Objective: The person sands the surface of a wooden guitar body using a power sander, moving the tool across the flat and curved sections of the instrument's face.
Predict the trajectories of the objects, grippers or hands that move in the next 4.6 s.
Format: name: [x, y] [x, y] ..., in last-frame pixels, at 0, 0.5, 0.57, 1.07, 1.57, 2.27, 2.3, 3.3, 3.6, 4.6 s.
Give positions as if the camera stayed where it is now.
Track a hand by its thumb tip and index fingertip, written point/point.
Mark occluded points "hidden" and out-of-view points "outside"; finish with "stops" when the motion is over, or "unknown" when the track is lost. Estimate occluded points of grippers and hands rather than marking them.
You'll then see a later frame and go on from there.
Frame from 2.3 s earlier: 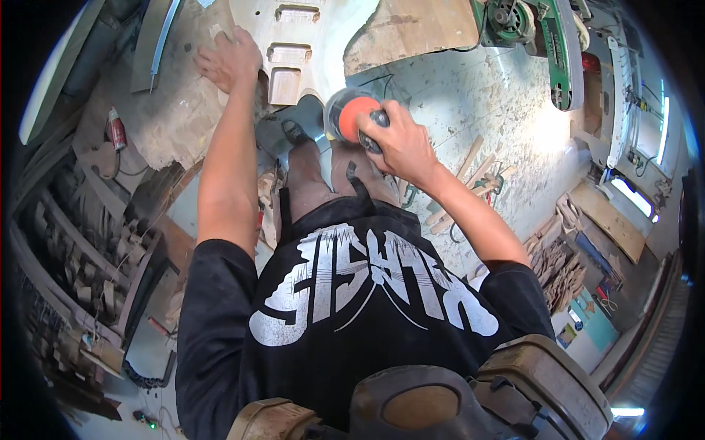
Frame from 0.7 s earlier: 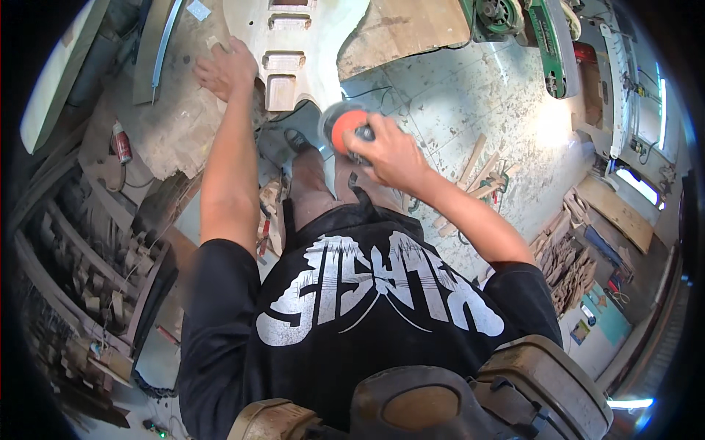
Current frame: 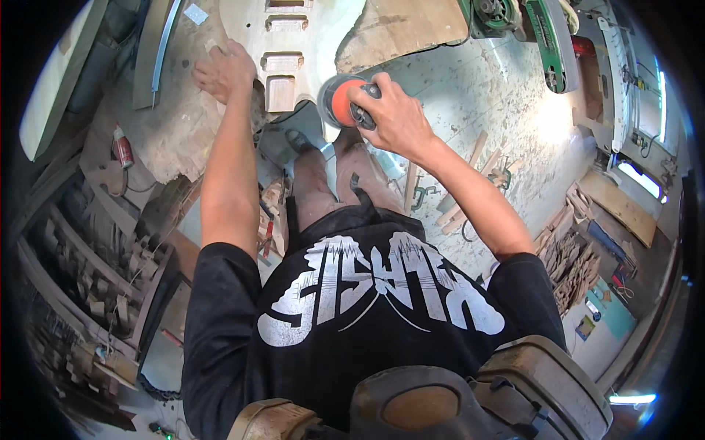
orange and black orbital sander: [350, 102] [393, 75] [403, 77] [422, 126] [387, 138] [368, 113] [371, 110] [368, 88] [364, 91] [355, 87]
left hand: [231, 42]/[213, 49] [241, 41]/[216, 47] [246, 43]/[217, 45] [268, 70]/[232, 62] [257, 46]/[218, 49] stops
right hand: [364, 129]/[351, 103] [396, 96]/[395, 64] [407, 95]/[413, 60] [422, 142]/[440, 108] [390, 161]/[391, 128] [377, 131]/[372, 100] [379, 127]/[374, 95] [380, 109]/[370, 77] [377, 109]/[368, 76] [369, 101]/[360, 67]

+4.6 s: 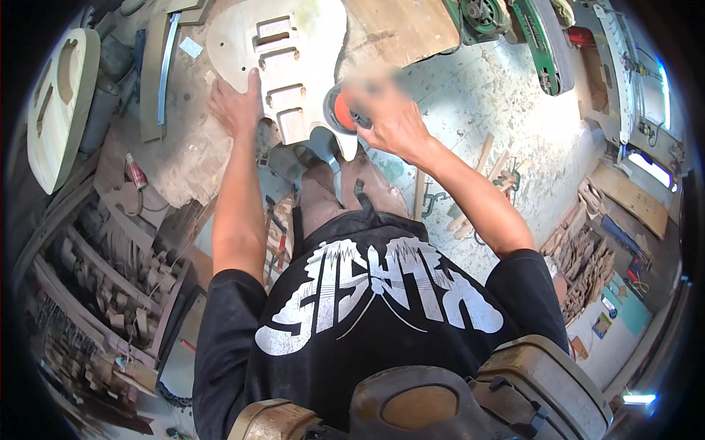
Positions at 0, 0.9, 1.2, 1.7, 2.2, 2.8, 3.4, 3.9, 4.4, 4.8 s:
orange and black orbital sander: [347, 110] [363, 114] [364, 114] [361, 120] [364, 101] [353, 97] [343, 102] [362, 119] [368, 108] [366, 115]
right hand: [362, 123]/[350, 91] [374, 132]/[362, 99] [373, 134]/[362, 101] [372, 140]/[362, 109] [373, 122]/[361, 90] [364, 115]/[349, 83] [357, 112]/[345, 81] [375, 134]/[364, 101] [378, 127]/[364, 95] [379, 130]/[364, 101]

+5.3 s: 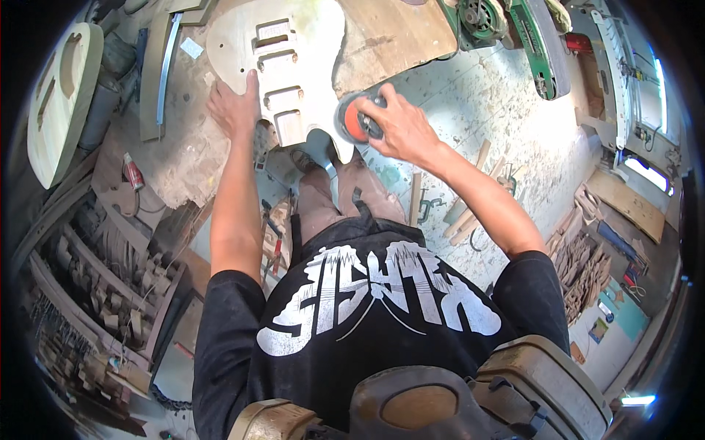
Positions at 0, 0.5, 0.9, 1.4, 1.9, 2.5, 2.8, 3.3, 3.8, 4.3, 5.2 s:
orange and black orbital sander: [360, 119] [353, 110] [353, 115] [364, 124] [362, 141] [375, 159] [367, 162] [361, 154] [400, 159] [367, 154] [376, 156]
right hand: [374, 137]/[357, 107] [369, 123]/[350, 92] [369, 128]/[349, 97] [378, 142]/[362, 113] [379, 166]/[362, 141] [387, 181]/[373, 156] [384, 186]/[365, 165] [374, 190]/[359, 167] [409, 185]/[398, 161] [379, 180]/[368, 154] [385, 176]/[374, 150]

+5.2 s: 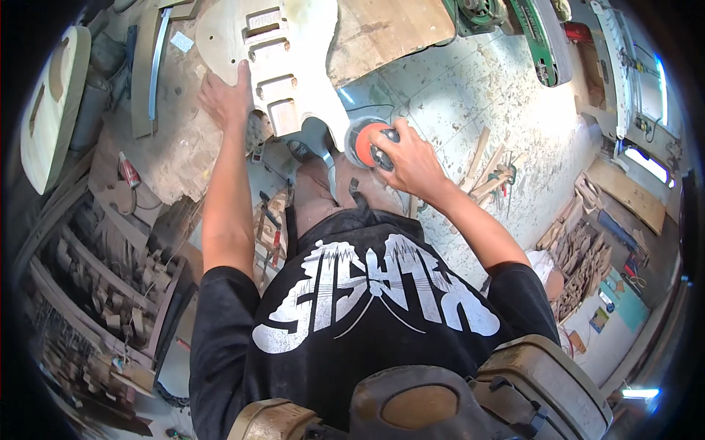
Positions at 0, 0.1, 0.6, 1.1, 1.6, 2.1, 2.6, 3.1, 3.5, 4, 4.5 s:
orange and black orbital sander: [373, 144] [379, 143] [386, 145] [371, 148] [364, 119] [353, 87] [348, 92] [347, 93] [349, 80] [344, 93] [352, 101]
right hand: [382, 164]/[371, 138] [386, 166]/[371, 141] [395, 168]/[392, 138] [380, 170]/[374, 140] [377, 138]/[361, 108] [367, 105]/[344, 77] [363, 106]/[340, 78] [362, 106]/[340, 77] [361, 101]/[340, 71] [359, 103]/[339, 74] [366, 115]/[347, 84]

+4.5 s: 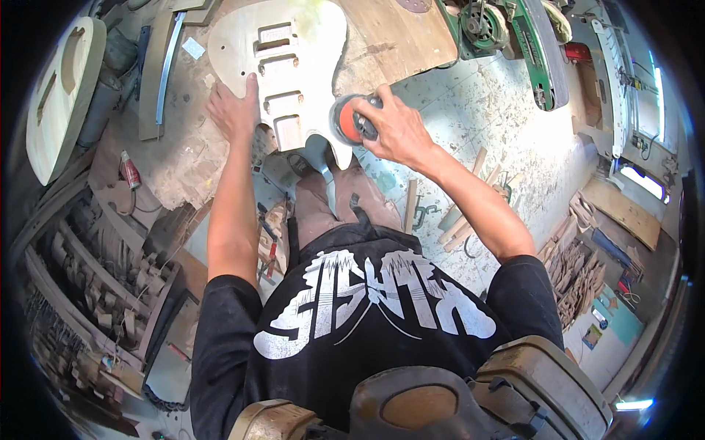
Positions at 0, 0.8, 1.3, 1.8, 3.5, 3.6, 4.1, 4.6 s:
orange and black orbital sander: [356, 120] [387, 98] [357, 119] [338, 116] [345, 79] [345, 75] [339, 61] [327, 28]
right hand: [368, 133]/[352, 103] [394, 117]/[383, 88] [372, 136]/[355, 105] [356, 131]/[335, 100] [357, 82]/[337, 55] [362, 87]/[343, 59] [353, 75]/[335, 45] [337, 34]/[329, 1]

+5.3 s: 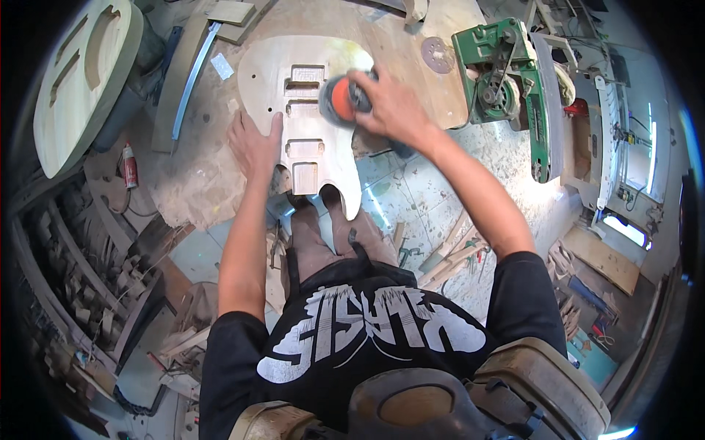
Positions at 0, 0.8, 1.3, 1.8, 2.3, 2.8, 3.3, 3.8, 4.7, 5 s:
orange and black orbital sander: [346, 98] [345, 129] [358, 57] [370, 69] [359, 108] [378, 93] [362, 74] [344, 77] [335, 47] [333, 71]
right hand: [356, 111]/[350, 77] [365, 146]/[344, 118] [368, 63]/[362, 27] [380, 80]/[377, 45] [374, 126]/[360, 93] [390, 106]/[385, 73] [379, 78]/[368, 46] [363, 83]/[339, 55] [345, 45]/[332, 14] [346, 69]/[329, 38]

